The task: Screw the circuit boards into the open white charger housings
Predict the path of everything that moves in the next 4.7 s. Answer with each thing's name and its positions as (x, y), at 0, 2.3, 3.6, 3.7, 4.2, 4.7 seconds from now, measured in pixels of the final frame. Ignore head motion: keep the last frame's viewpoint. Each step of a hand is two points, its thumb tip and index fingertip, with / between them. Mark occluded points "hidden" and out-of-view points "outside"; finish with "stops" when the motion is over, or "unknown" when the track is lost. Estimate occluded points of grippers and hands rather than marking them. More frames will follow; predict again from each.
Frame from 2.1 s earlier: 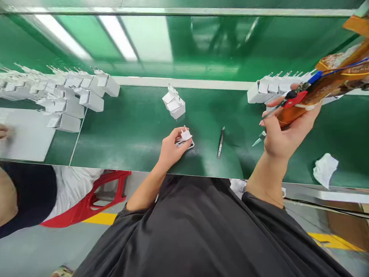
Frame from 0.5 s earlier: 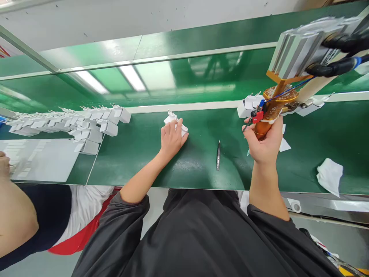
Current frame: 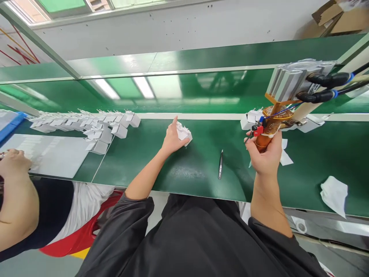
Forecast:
orange hanging dispenser tool: (270, 127) (254, 129) (212, 132) (211, 132) (210, 131) (208, 130)
white charger: hidden (215, 129) (196, 169) (194, 171) (191, 172) (191, 171)
left hand: (187, 139)/(175, 117) (221, 139)/(217, 124) (200, 177)/(197, 165) (197, 177)/(197, 165) stops
right hand: (244, 140)/(256, 136) (241, 144)/(246, 139) (180, 156)/(198, 135) (179, 155)/(197, 135) (183, 153)/(195, 135) (186, 150)/(193, 135)

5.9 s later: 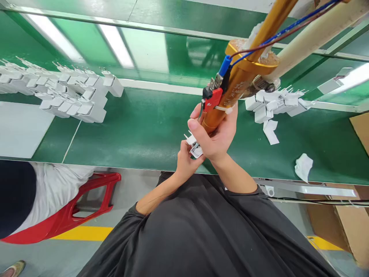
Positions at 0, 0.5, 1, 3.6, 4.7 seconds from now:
orange hanging dispenser tool: (229, 94) (259, 97) (267, 99) (248, 107) (229, 98)
white charger: (195, 148) (183, 149) (176, 144) (158, 109) (158, 109)
white charger: outside outside outside (217, 91) (193, 154)
left hand: (207, 154)/(196, 145) (187, 152)/(182, 144) (182, 150)/(177, 137) (212, 104)/(210, 84) (195, 159)/(195, 147)
right hand: (193, 123)/(208, 99) (222, 119)/(237, 103) (234, 115)/(248, 104) (238, 118)/(243, 111) (200, 125)/(215, 107)

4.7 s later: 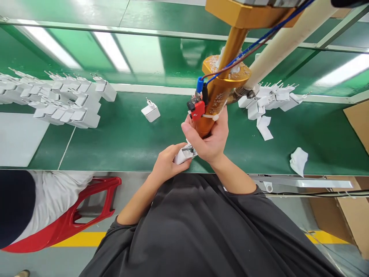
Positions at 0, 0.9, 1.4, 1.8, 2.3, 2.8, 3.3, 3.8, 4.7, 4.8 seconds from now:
orange hanging dispenser tool: (216, 98) (215, 95) (208, 95) (208, 99) (213, 97) (246, 97) (251, 100) (277, 86) stops
black tweezers: (211, 141) (211, 141) (211, 141) (211, 141) (211, 141) (211, 141) (211, 141) (215, 145) (207, 166) (216, 165)
white charger: (185, 155) (185, 153) (187, 155) (188, 152) (184, 146) (181, 153) (179, 147) (185, 147) (188, 149) (189, 150)
left hand: (188, 159)/(188, 147) (188, 158)/(188, 146) (195, 159)/(191, 150) (199, 158)/(190, 148) (192, 152)/(186, 144) (185, 157)/(183, 150) (182, 155)/(180, 143) (190, 154)/(185, 145) (195, 156)/(191, 146) (194, 156)/(191, 145)
right hand: (183, 126)/(197, 107) (182, 126)/(194, 104) (169, 124)/(189, 104) (178, 128)/(191, 108) (195, 130)/(197, 105) (219, 118)/(231, 104) (226, 114)/(242, 93) (221, 151)/(209, 146) (201, 166)/(202, 166) (205, 166)/(207, 164)

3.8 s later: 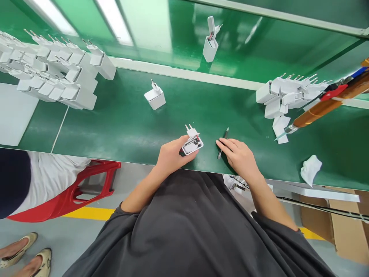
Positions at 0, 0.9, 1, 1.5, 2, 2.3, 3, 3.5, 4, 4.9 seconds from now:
orange hanging dispenser tool: (332, 100) (332, 100) (332, 100) (332, 100) (332, 100) (332, 100) (332, 100) (332, 100) (332, 100) (301, 93)
black tweezers: (223, 142) (216, 169) (228, 171) (219, 131) (210, 137) stops
white charger: (193, 143) (197, 147) (197, 147) (182, 144) (186, 143) (185, 148) (185, 150) (164, 126) (146, 114) (146, 114)
white charger: (210, 46) (210, 46) (210, 46) (210, 46) (210, 46) (157, 30) (204, 92) (231, 132) (205, 140) (201, 142)
left hand: (195, 150)/(191, 139) (202, 154)/(198, 142) (201, 154)/(198, 141) (185, 152)/(186, 139) (184, 146)/(191, 134) (188, 156)/(193, 135) (189, 157)/(190, 146) (170, 129)/(163, 120) (164, 124)/(135, 103) (202, 148)/(199, 139)
right hand: (229, 150)/(217, 143) (209, 168)/(212, 170) (214, 168)/(219, 169) (222, 143)/(215, 138) (202, 109)/(195, 94) (155, 46)/(168, 36) (204, 102)/(203, 91) (226, 138)/(231, 132) (236, 143)/(250, 132) (247, 113)/(263, 105)

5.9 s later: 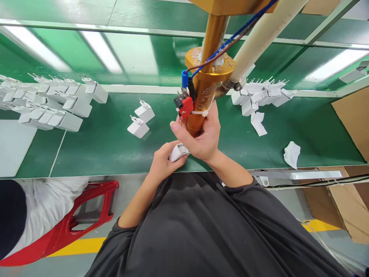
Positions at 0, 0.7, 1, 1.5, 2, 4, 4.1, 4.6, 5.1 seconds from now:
orange hanging dispenser tool: (202, 94) (203, 93) (201, 92) (192, 96) (192, 97) (261, 92) stops
white charger: (179, 152) (179, 152) (180, 151) (185, 152) (187, 151) (150, 151) (147, 152) (155, 149) (160, 144)
white charger: hidden hidden hidden hidden hidden hidden (184, 64) (169, 74) (193, 146)
left hand: (184, 156)/(183, 144) (184, 155)/(182, 144) (186, 155)/(183, 144) (196, 156)/(187, 147) (196, 154)/(188, 141) (158, 158)/(157, 145) (155, 158)/(156, 146) (160, 156)/(158, 146) (165, 144)/(163, 136)
right hand: (174, 123)/(183, 110) (172, 124)/(185, 108) (167, 125)/(183, 107) (167, 126)/(179, 111) (169, 133)/(180, 103) unknown

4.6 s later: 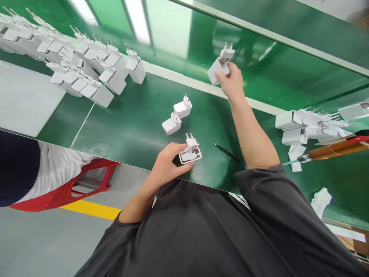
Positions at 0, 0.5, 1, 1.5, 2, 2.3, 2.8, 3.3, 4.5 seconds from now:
white charger: (183, 108) (183, 108) (183, 108) (183, 108) (183, 108) (183, 108) (185, 104) (153, 122) hidden
white charger: (171, 124) (171, 124) (171, 124) (171, 124) (171, 124) (178, 120) (189, 111) (136, 123) hidden
white charger: (190, 153) (193, 147) (193, 149) (192, 149) (180, 136) (185, 130) (192, 120) (115, 134) hidden
white charger: (220, 68) (226, 160) (226, 160) (226, 160) (226, 160) (226, 161) (224, 162) (225, 165) (224, 157)
left hand: (191, 162)/(191, 149) (198, 149)/(197, 139) (193, 152)/(199, 136) (198, 153)/(195, 143) (186, 141)/(181, 124) (188, 135)/(189, 114) (194, 129)/(191, 92) (68, 114)/(130, 96) (163, 133)/(147, 108)
right hand: (218, 75)/(221, 72) (224, 167)/(225, 157) (223, 167)/(227, 157) (224, 167)/(226, 157) (222, 168)/(226, 158) (222, 168)/(226, 157) (222, 170)/(225, 159) (222, 172)/(225, 162) (259, 90)/(281, 73)

